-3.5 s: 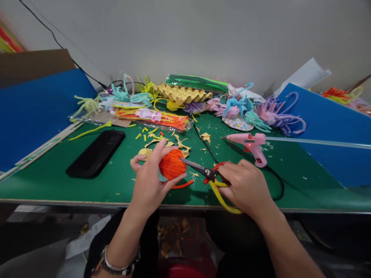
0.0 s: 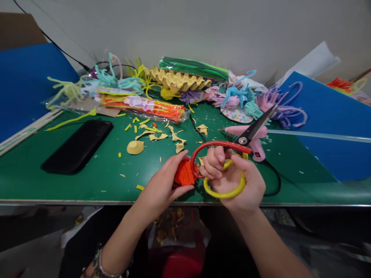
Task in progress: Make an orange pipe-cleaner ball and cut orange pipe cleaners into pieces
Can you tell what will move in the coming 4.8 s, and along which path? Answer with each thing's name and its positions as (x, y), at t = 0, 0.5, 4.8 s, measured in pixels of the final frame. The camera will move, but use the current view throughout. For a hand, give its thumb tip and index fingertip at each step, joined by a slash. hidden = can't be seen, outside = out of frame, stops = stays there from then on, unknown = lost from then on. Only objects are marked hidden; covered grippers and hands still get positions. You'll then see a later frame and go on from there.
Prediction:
orange pipe-cleaner ball: (185, 173) (186, 173) (172, 149)
scissors with red and yellow handles: (237, 148) (234, 151) (209, 135)
pink hot glue gun: (252, 136) (252, 136) (273, 134)
right hand: (231, 156)/(227, 164) (226, 158)/(224, 165) (254, 144)/(259, 151)

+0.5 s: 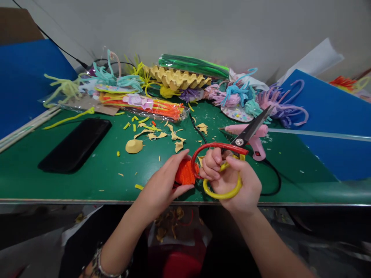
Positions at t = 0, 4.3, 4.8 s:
orange pipe-cleaner ball: (185, 172) (171, 149) (171, 149)
scissors with red and yellow handles: (234, 150) (209, 134) (209, 134)
pink hot glue gun: (252, 135) (274, 133) (286, 132)
right hand: (226, 157)/(224, 164) (255, 143)/(260, 150) (256, 144)/(265, 154)

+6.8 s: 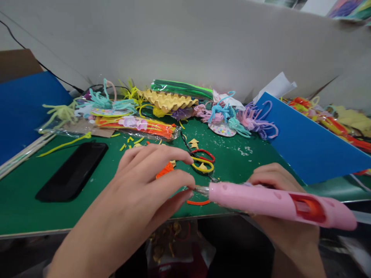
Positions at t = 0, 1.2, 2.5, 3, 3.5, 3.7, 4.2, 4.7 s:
pink hot glue gun: (277, 204) (243, 152) (241, 154) (232, 149) (213, 140) stops
short orange pipe-cleaner piece: (198, 203) (198, 203) (198, 203) (187, 191) hidden hidden hidden hidden
left hand: (188, 187)/(188, 190) (186, 188)/(189, 187) (186, 186)/(189, 186) (182, 178)/(186, 175) (192, 180)/(196, 179) (194, 178)/(199, 178) (202, 185)/(205, 187) (202, 187)/(204, 189)
right hand: (242, 189)/(249, 192) (243, 160)/(242, 156) (242, 164)/(242, 154) (234, 159)/(231, 151) (216, 154)/(211, 147) (233, 153)/(228, 147) (232, 148)/(231, 149) (230, 147)/(231, 148)

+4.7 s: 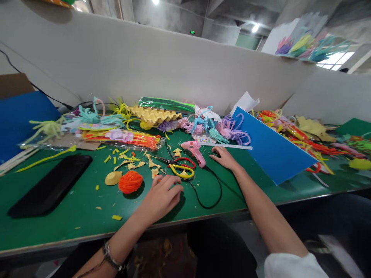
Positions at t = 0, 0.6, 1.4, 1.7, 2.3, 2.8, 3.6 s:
right hand: (210, 154)/(211, 154) (213, 155)/(214, 156) (216, 154)/(212, 155) (217, 152)/(213, 152) (215, 150)/(212, 149) (218, 152)/(215, 150) (217, 148)/(219, 145)

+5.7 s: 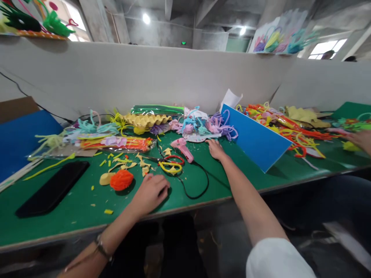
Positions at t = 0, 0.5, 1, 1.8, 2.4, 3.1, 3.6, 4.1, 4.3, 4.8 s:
left hand: (163, 187)/(167, 191) (163, 183)/(168, 184) (162, 185)/(167, 186) (124, 161)/(130, 161) (113, 151)/(117, 151) (120, 143)/(124, 145) (123, 147)/(128, 149) (126, 149)/(131, 153) stops
right hand: (203, 147)/(204, 143) (207, 145)/(202, 144) (207, 147)/(202, 149) (189, 146)/(182, 145) (186, 146)/(182, 148) (183, 148)/(179, 147) (186, 147)/(180, 147) (187, 147)/(182, 143) (188, 147)/(183, 144) (191, 148)/(185, 145)

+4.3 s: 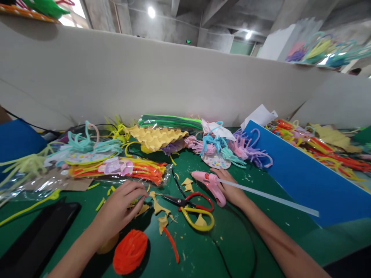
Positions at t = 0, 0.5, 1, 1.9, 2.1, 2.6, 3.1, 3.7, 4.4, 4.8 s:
left hand: (142, 196)/(147, 199) (143, 197)/(147, 199) (148, 199)/(151, 200) (146, 196)/(148, 198) (146, 196)/(148, 199) (143, 196)/(146, 199) (143, 196)/(145, 199) (141, 202)/(144, 201) (128, 235)/(135, 230) (128, 234)/(134, 227)
right hand: (215, 179)/(207, 172) (219, 180)/(209, 174) (222, 181)/(210, 167) (219, 180)/(206, 171) (216, 181)/(207, 176) (214, 180)/(206, 174) (215, 181)/(206, 175) (219, 183)/(212, 181) (244, 186)/(239, 176) (241, 187)/(239, 190)

